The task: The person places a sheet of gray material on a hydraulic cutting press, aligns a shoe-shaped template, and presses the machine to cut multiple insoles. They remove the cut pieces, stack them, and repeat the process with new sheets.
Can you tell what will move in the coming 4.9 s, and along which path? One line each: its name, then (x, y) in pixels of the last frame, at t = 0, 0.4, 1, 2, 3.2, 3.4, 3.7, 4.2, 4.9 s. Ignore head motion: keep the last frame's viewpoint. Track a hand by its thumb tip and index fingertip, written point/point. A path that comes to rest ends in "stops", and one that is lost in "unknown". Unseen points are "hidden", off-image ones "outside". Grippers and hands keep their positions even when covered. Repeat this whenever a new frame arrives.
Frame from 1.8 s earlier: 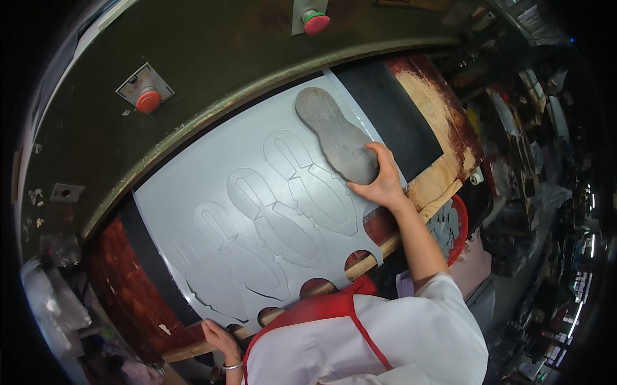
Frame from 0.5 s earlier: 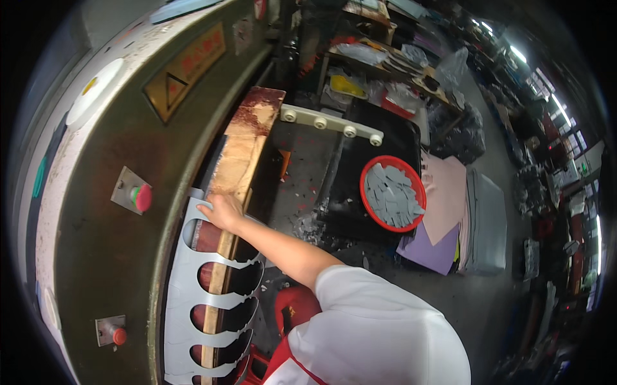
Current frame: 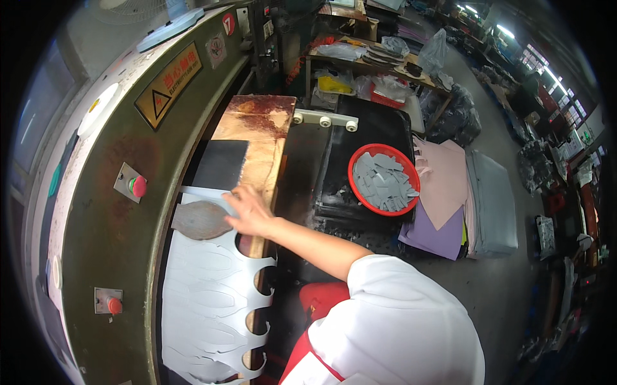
shoe-shaped cutting die: (201, 219) (224, 228) (293, 166) (306, 170) stops
gray material sheet: (207, 289) (232, 306) (246, 291) (246, 291) (250, 297) (249, 302) stops
red-brown wooden sliding board: (227, 265) (242, 276) (253, 281) stops
stack of gray cut insoles: hidden hidden hidden (140, 285) (133, 318) (135, 323) (276, 322) (140, 367) (277, 353)
left hand: outside outside (260, 291)/(254, 283) (129, 303)/(126, 294) (128, 340)/(120, 332) (166, 350)/(150, 338) (308, 329)/(303, 316) (136, 384)/(128, 375) (313, 366)/(296, 349)
right hand: (229, 222)/(226, 204) (253, 248)/(231, 220) (306, 200)/(295, 178) (329, 246)/(316, 234) (336, 272)/(322, 265) (324, 301)/(315, 295) (314, 293)/(318, 294) (317, 309)/(313, 306) (315, 328)/(317, 326)

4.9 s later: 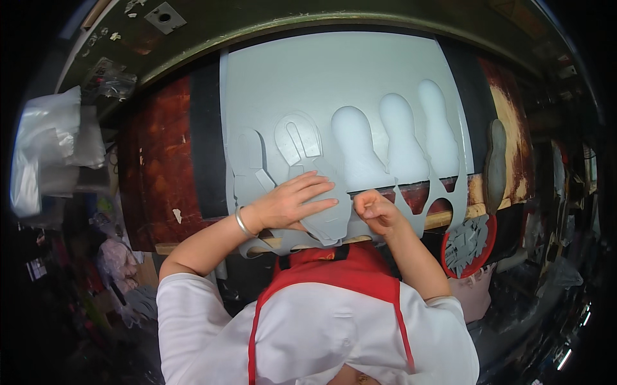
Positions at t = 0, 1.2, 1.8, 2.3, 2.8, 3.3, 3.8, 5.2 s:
shoe-shaped cutting die: (496, 166) (496, 166) (496, 166) (496, 166) (496, 166) (493, 160) (300, 109) hidden
gray material sheet: (342, 135) (341, 136) (343, 129) (340, 116) (324, 120) (339, 122) (347, 109) (342, 165)
red-brown wooden sliding board: (333, 140) (333, 140) (333, 140) (333, 140) (333, 140) (333, 140) (333, 140) (339, 186)
stack of gray cut insoles: (313, 183) (263, 186) hidden hidden (177, 185) stops
left hand: (306, 229)/(332, 204) (254, 204)/(262, 195) (136, 184)/(130, 172) (235, 176)/(227, 162) (224, 159)/(225, 157) (247, 159)/(232, 149) (252, 160)/(238, 147) (230, 188)/(231, 199)
right hand: (367, 218)/(366, 219) (307, 207)/(304, 214) (415, 181)/(423, 174) (448, 170)/(449, 170) (471, 188)/(485, 182) (480, 190)/(498, 171) (318, 158)/(329, 112) (394, 143)/(400, 160)

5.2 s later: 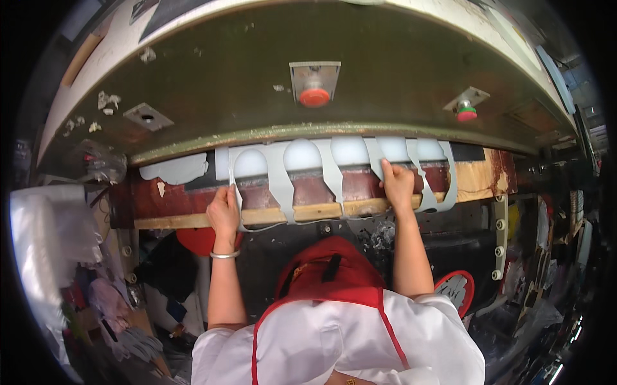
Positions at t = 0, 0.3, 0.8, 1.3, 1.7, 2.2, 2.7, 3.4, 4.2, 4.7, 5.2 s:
shoe-shaped cutting die: hidden (264, 159) (260, 204) (294, 233) (494, 215) (494, 215) (494, 215) (394, 71) (401, 176) stops
gray material sheet: (333, 168) (328, 188) (334, 209) (333, 214) (357, 174) (353, 121) (392, 157) (359, 105) (364, 157) (390, 226) (395, 241)
red-brown wooden sliding board: (328, 188) (324, 191) (312, 230) (312, 230) (374, 194) (389, 143) (392, 165) (350, 111) (358, 180) (361, 206) (366, 217)
left hand: (234, 190)/(234, 199) (235, 225)/(238, 228) (255, 270)/(252, 274) (257, 276)/(255, 278) (227, 223)/(222, 223) (213, 151)/(207, 152) (222, 177)/(222, 181) (248, 200)/(243, 203) (240, 183)/(239, 190) (235, 200)/(239, 207) (236, 241)/(243, 243)
right hand: (382, 167)/(384, 180) (398, 195)/(400, 203) (269, 245)/(273, 208) (320, 244)/(331, 210) (454, 93)/(498, 107) (438, 113)/(474, 110) (420, 177)/(423, 176) (386, 136)/(407, 90) (544, 137)/(565, 160) (456, 196)/(462, 196) (448, 227)/(455, 228)

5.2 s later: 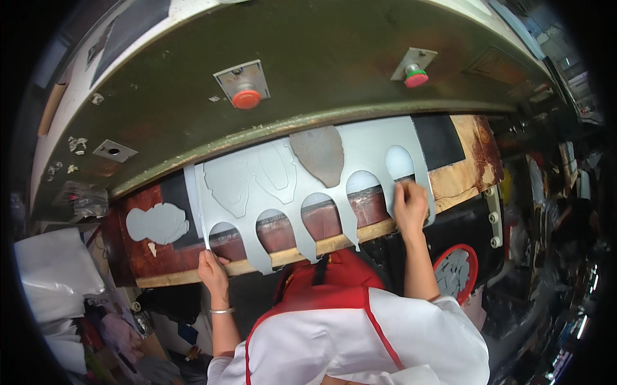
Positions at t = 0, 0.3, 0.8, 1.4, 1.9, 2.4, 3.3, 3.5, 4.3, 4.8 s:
shoe-shaped cutting die: (318, 152) (322, 176) (389, 183) (361, 143) (361, 143) (361, 143) (439, 235) (468, 237) (462, 244) (462, 244)
gray material sheet: (313, 178) (317, 201) (314, 215) (298, 195) (286, 161) (296, 167) (360, 253) stops
red-brown wooden sliding board: (308, 197) (313, 214) (317, 225) (314, 202) (337, 166) (333, 176) (363, 206) stops
left hand: (207, 249)/(216, 256) (223, 285)/(229, 286) (231, 321)/(238, 317) (204, 248)/(208, 247) (179, 201)/(179, 199) (190, 228)/(186, 222) outside unknown
right hand: (394, 183)/(402, 182) (323, 220)/(338, 181) (372, 231)/(402, 200) (409, 91)/(449, 88) (361, 134)/(387, 126) (368, 175)/(368, 182) (418, 260)/(431, 227) (441, 259)/(467, 238) (418, 276)/(425, 266) (367, 278)/(372, 277)

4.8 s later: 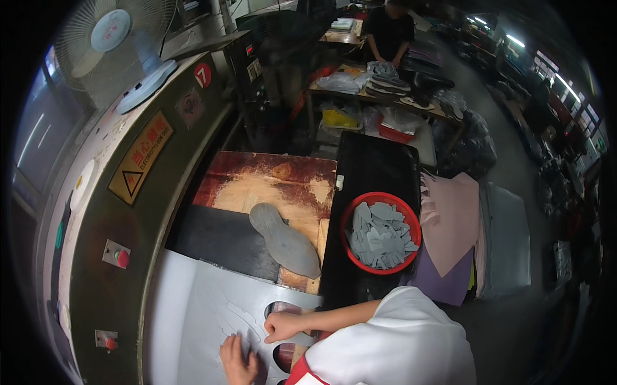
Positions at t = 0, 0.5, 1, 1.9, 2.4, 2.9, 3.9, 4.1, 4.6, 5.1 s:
gray material sheet: (231, 327) (230, 337) (235, 350) (232, 345) (242, 361) (237, 354) (243, 359) stops
stack of gray cut insoles: hidden (234, 327) (93, 339) (249, 360) (116, 381) outside outside outside hidden hidden
left hand: (251, 357)/(237, 337) (215, 338)/(218, 327) (91, 363)/(86, 352) (243, 373)/(241, 362) outside outside outside outside unknown
right hand: (268, 341)/(274, 336) (262, 334)/(260, 334) (279, 364)/(280, 358) (265, 366)/(268, 367) (282, 367)/(278, 363) (267, 374)/(270, 374) outside outside outside outside

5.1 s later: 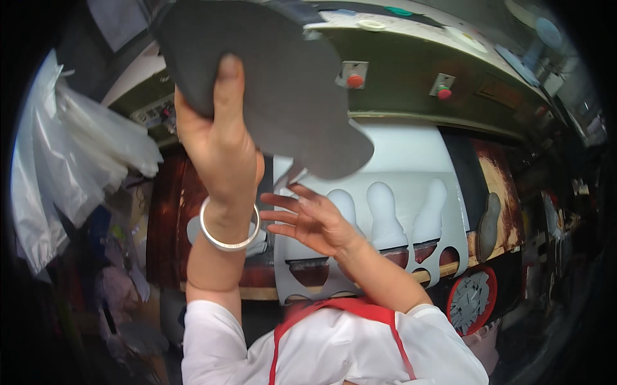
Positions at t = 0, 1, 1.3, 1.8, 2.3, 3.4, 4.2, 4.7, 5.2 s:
gray material sheet: (371, 226) (371, 226) (371, 226) (371, 226) (371, 226) (457, 295) outside outside outside
stack of gray cut insoles: (270, 87) (313, 177) (258, 187) (180, 209) (225, 227) hidden hidden hidden hidden
left hand: (225, 62)/(221, 51) (268, 157)/(267, 134) (240, 181)/(231, 168) (169, 206)/(164, 202) (239, 245)/(245, 230) (411, 218)/(403, 214) outside outside unknown
right hand: (304, 199)/(285, 185) (394, 224)/(384, 190) (354, 220)/(335, 207) (301, 238)/(297, 228) (416, 242)/(411, 239) (468, 349)/(471, 346) outside outside outside

